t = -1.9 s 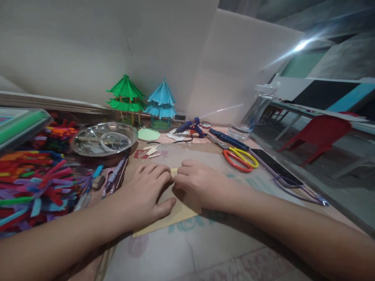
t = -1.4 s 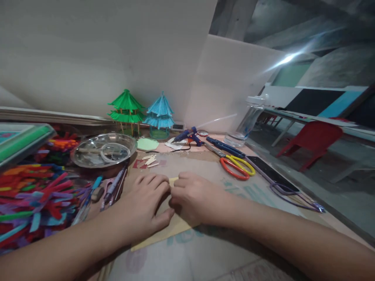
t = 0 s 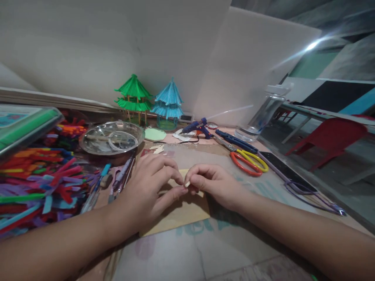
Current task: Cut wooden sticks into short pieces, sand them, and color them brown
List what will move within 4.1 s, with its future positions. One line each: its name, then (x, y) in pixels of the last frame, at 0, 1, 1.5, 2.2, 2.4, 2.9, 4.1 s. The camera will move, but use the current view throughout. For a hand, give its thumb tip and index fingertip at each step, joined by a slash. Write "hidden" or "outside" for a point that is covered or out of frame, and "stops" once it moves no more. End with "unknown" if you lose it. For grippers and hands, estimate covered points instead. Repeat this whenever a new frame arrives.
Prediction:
tan sandpaper sheet: (179, 208) (179, 208) (179, 208) (173, 194) (149, 120) (114, 134) (95, 140)
short wooden stick: (187, 184) (185, 163) (161, 146) hidden hidden hidden hidden
left hand: (184, 184)/(180, 186) (177, 191)/(179, 193) (174, 191)/(177, 194) (156, 203)/(169, 173) (121, 138)/(139, 112) (92, 145)/(111, 133) (140, 172)/(139, 163)
right hand: (187, 179)/(187, 187) (190, 161)/(189, 163) (167, 149)/(163, 149) (198, 164)/(193, 164) (197, 164)/(193, 167) stops

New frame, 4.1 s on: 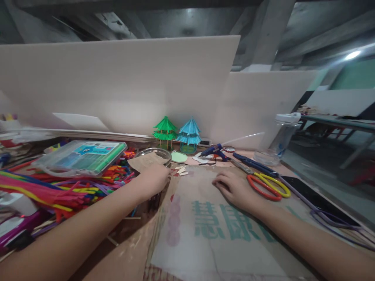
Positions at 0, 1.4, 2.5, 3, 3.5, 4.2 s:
left hand: (172, 183)/(171, 177) (186, 187)/(192, 189) (164, 186)/(163, 179) (165, 188)/(163, 183) (164, 182)/(157, 185) (201, 201)/(196, 206)
right hand: (217, 182)/(213, 186) (213, 211)/(205, 193) (212, 186)/(208, 182) (211, 187)/(206, 184) (210, 186)/(205, 185) (218, 184)/(204, 185)

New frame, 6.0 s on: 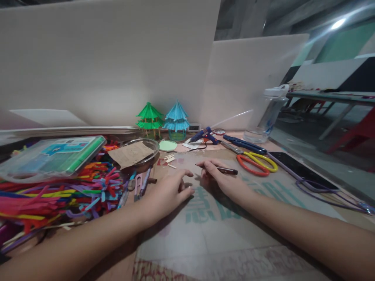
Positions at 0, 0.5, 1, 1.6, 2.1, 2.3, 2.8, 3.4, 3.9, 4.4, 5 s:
short wooden stick: (194, 181) (188, 192) (187, 193) (191, 191) (191, 192) (192, 194) (191, 191) stops
brown marker pen: (221, 169) (211, 179) (214, 166) (211, 176) stops
left hand: (191, 189)/(191, 176) (182, 198)/(189, 188) (182, 197)/(186, 198) (183, 199)/(191, 199) (183, 201)/(191, 201) (183, 199)/(189, 198) (183, 199)/(190, 202) (184, 200)/(190, 202) (184, 201)/(190, 204) (182, 198)/(188, 183) (187, 197)/(190, 180)
right hand: (203, 161)/(198, 168) (195, 176)/(193, 178) (199, 162)/(191, 171) (193, 178)/(201, 180) (191, 179)/(199, 181) stops

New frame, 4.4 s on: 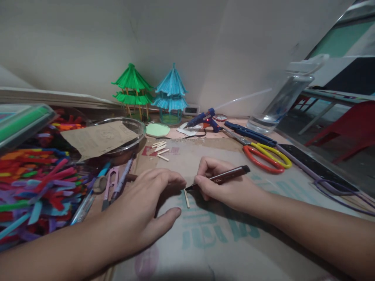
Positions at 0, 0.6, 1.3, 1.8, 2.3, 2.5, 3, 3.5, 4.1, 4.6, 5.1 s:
brown marker pen: (219, 178) (221, 180) (220, 180) (221, 188) (219, 182) (220, 183) stops
left hand: (174, 207)/(183, 185) (181, 204)/(187, 180) (182, 203)/(186, 191) (182, 202)/(184, 193) (177, 198)/(186, 193) (179, 195)/(185, 195) (177, 194)/(186, 197) (177, 194)/(187, 197) (178, 193)/(188, 196) (178, 194)/(187, 197) (180, 214)/(187, 215)
right hand: (192, 183)/(202, 184) (190, 184)/(202, 185) (190, 186)/(201, 186) (192, 198)/(203, 195) (191, 190)/(203, 188) (192, 191)/(203, 189) (193, 194)/(204, 191) (194, 189)/(204, 189) (193, 191)/(205, 189) (195, 195)/(205, 194) (193, 196)/(205, 192)

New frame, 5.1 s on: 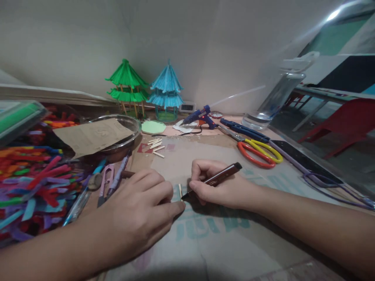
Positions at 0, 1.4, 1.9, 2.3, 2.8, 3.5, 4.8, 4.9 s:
brown marker pen: (213, 180) (210, 171) stops
left hand: (174, 208)/(181, 209) (173, 204)/(185, 206) (174, 204)/(186, 205) (173, 203)/(186, 205) (174, 204)/(183, 206) (175, 205)/(186, 205) (178, 205)/(180, 173) (179, 203)/(181, 172)
right hand: (187, 191)/(198, 187) (183, 173)/(195, 176) (183, 174)/(195, 176) (185, 174)/(195, 178) (184, 171)/(194, 175) (186, 177)/(195, 179) (185, 173)/(194, 175) (184, 173)/(194, 176)

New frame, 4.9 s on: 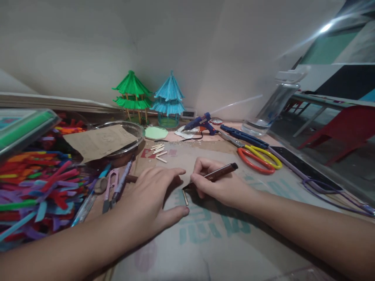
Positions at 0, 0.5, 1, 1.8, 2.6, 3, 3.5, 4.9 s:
brown marker pen: (212, 176) (212, 178) (212, 181) (213, 183) (212, 183) (210, 184) (210, 186) (213, 185)
left hand: (182, 207)/(184, 176) (178, 200)/(187, 177) (179, 199)/(182, 186) (181, 201)/(180, 192) (175, 192)/(182, 196) stops
right hand: (187, 178)/(197, 181) (186, 178)/(196, 181) (185, 186)/(196, 187) (189, 192)/(199, 189) (186, 191)/(197, 189) (186, 193)/(196, 190) (185, 194)/(197, 191) (190, 194)/(200, 191)

